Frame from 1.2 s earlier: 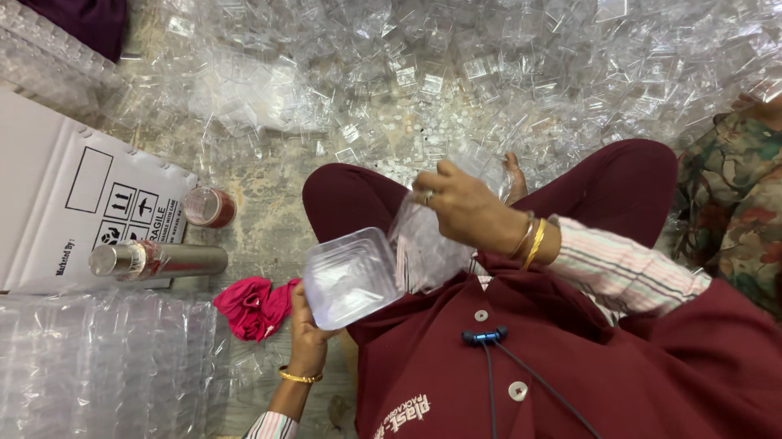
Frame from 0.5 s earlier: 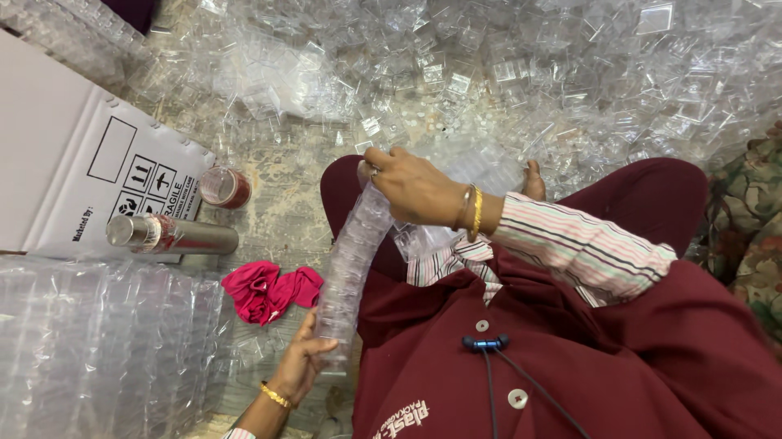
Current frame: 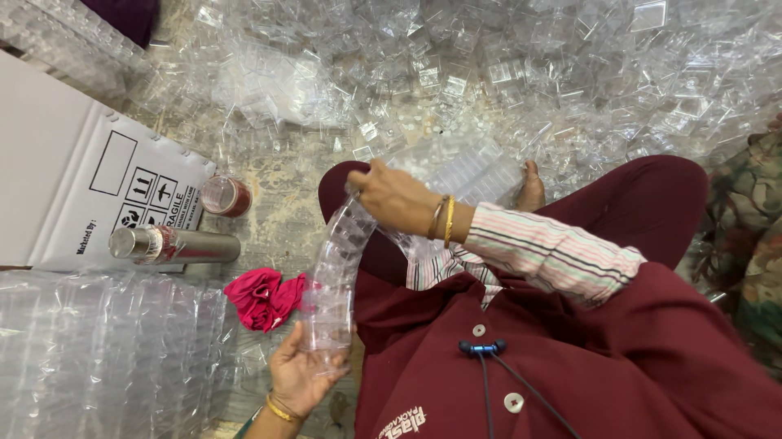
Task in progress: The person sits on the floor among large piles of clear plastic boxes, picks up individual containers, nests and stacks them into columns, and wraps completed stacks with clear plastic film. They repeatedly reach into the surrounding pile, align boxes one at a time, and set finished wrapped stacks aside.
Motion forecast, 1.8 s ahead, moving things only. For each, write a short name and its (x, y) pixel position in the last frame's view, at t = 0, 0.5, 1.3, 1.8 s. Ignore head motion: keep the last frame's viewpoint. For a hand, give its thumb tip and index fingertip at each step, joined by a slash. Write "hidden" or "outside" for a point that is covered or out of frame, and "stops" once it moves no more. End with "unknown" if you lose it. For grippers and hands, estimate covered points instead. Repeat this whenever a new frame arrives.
long column of nested clear plastic boxes: (332, 274) (347, 280) (361, 237) (365, 232)
left hand: (298, 327)/(335, 320) (309, 297)/(334, 290) (379, 255)/(345, 214) (370, 215)/(346, 175)
right hand: (367, 206)/(373, 200) (369, 247)/(326, 224) (370, 235)/(331, 220) (378, 251)/(328, 239)

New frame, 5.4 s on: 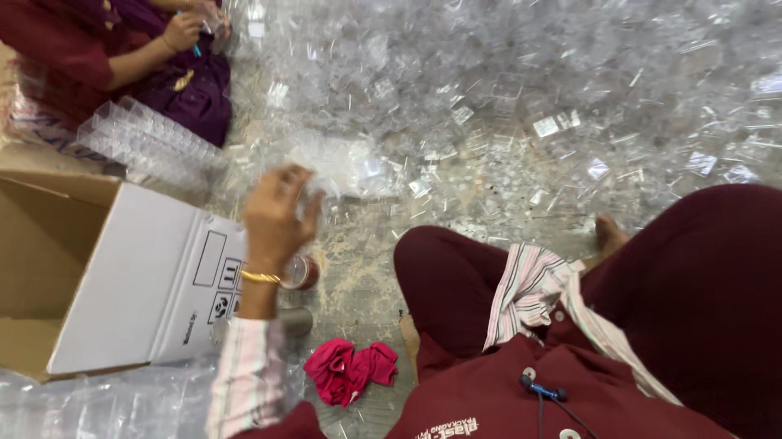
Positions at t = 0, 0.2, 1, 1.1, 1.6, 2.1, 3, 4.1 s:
small clear plastic box: hidden hidden (534, 198) (534, 198) (534, 198) (530, 200) (562, 181) (586, 194)
left hand: (315, 191)/(307, 174) (353, 227)/(346, 211) (354, 252)/(353, 247) (373, 234)/(368, 227) (448, 205)/(411, 222) (516, 221)/(519, 190) (513, 211)/(505, 183) (508, 216)/(509, 211)

